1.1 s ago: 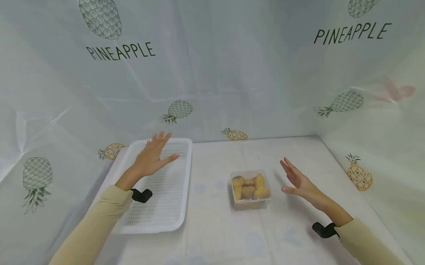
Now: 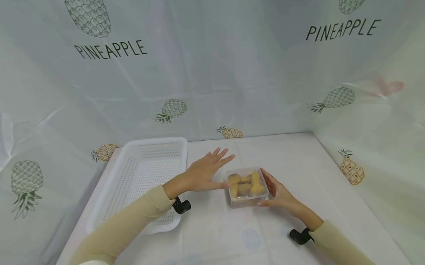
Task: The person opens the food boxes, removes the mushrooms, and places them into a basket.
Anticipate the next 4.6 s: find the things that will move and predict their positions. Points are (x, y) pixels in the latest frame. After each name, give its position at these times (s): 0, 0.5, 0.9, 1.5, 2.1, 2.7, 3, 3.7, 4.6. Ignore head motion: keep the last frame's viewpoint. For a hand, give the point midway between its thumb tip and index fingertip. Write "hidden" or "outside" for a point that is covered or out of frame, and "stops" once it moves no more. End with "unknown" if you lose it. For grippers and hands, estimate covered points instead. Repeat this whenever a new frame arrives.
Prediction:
clear plastic box lid: (246, 183) (246, 183) (248, 183) (248, 183) (247, 183) (247, 183) (247, 183) (247, 182) (245, 172)
left hand: (234, 172) (252, 187) (260, 195) (259, 193) (259, 195) (260, 196) (261, 195) (260, 195) (257, 175)

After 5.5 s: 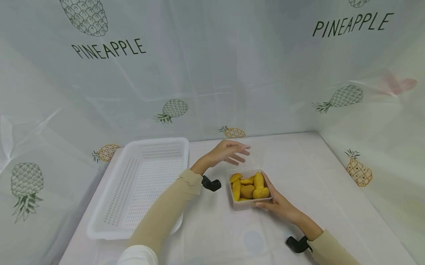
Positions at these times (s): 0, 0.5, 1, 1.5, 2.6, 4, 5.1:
clear plastic box lid: (245, 157) (243, 155) (242, 155) (241, 157) (239, 162) (237, 154) (237, 162)
left hand: (249, 149) (246, 145) (241, 143) (238, 145) (232, 152) (226, 136) (242, 166)

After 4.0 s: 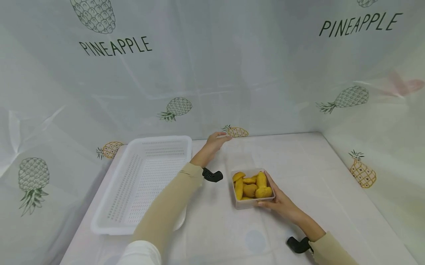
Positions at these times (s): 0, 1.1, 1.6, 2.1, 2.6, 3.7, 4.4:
left hand: (230, 135) (245, 165) (245, 177) (242, 181) (242, 181) (244, 181) (243, 174)

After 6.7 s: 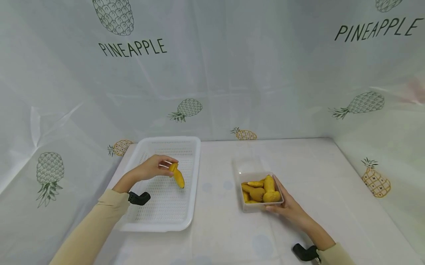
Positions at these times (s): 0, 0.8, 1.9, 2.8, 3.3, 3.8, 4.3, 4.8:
yellow mushroom with brownish cap: (254, 193) (254, 193) (254, 193) (254, 193) (256, 192) (257, 192) (258, 183) (250, 171)
left hand: (174, 170) (176, 167) (228, 167) (266, 194) (265, 199) (264, 198) (263, 184) (253, 168)

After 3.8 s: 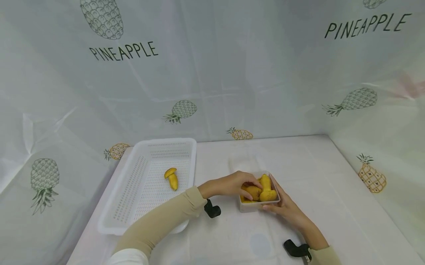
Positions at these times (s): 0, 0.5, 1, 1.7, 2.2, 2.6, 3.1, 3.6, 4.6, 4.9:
yellow mushroom with brownish cap: (252, 192) (252, 183) (243, 171) (205, 157) (172, 163) (154, 172) (152, 179) stops
left hand: (260, 197) (258, 183) (248, 168) (207, 151) (173, 156) (155, 165) (153, 172) (153, 165) (206, 156) (232, 168)

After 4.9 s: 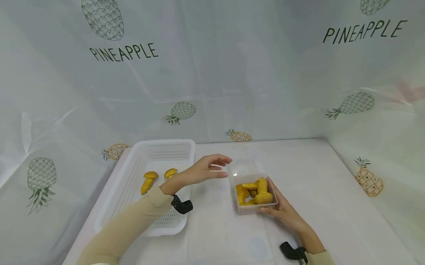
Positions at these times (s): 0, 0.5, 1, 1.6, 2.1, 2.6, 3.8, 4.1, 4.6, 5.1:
thick yellow mushroom: (263, 192) (263, 192) (263, 192) (265, 193) (265, 192) (261, 187) (196, 164) (176, 171) (163, 187) (160, 189)
left hand: (231, 169) (261, 190) (269, 199) (270, 200) (269, 200) (266, 193) (196, 168) (176, 175) (162, 191) (158, 194)

